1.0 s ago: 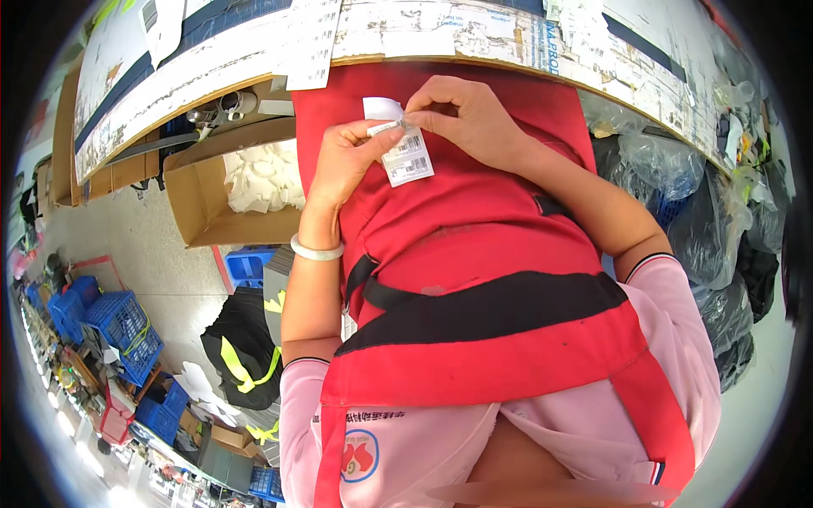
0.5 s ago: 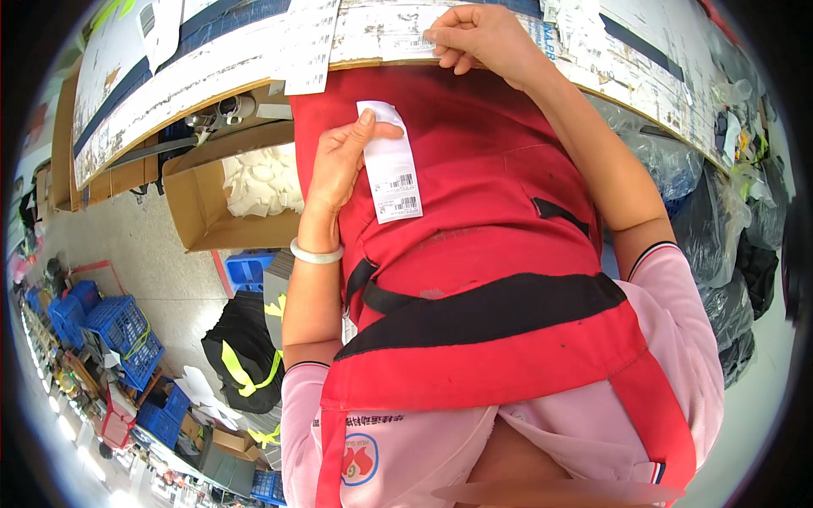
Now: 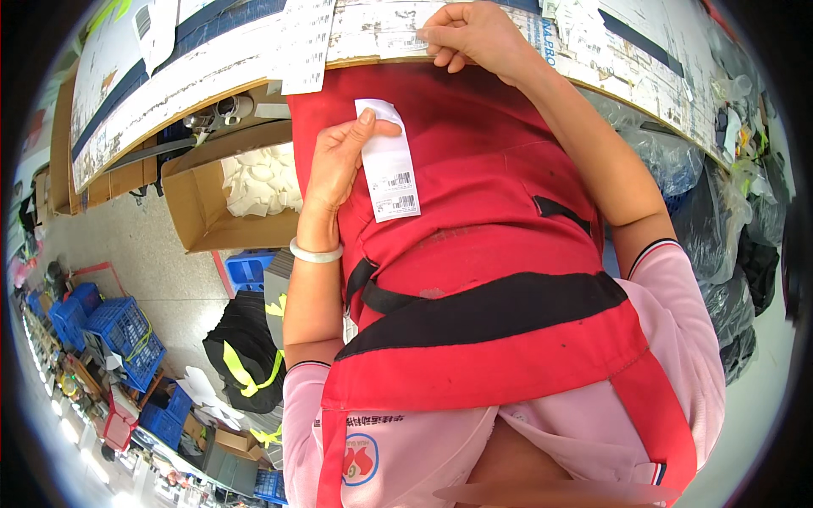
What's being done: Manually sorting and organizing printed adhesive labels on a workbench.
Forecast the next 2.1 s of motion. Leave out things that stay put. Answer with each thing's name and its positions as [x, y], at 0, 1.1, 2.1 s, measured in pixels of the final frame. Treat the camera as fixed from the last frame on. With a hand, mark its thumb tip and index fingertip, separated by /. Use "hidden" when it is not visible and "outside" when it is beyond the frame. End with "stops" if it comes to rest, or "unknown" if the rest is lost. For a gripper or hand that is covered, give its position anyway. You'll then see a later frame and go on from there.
white barcode label strip: hidden [387, 151] [390, 129]
small white adhesive label: [413, 37] [586, 51] hidden
right hand: [428, 31]/[431, 40] [586, 50]/[593, 56] [413, 122]/[412, 119]

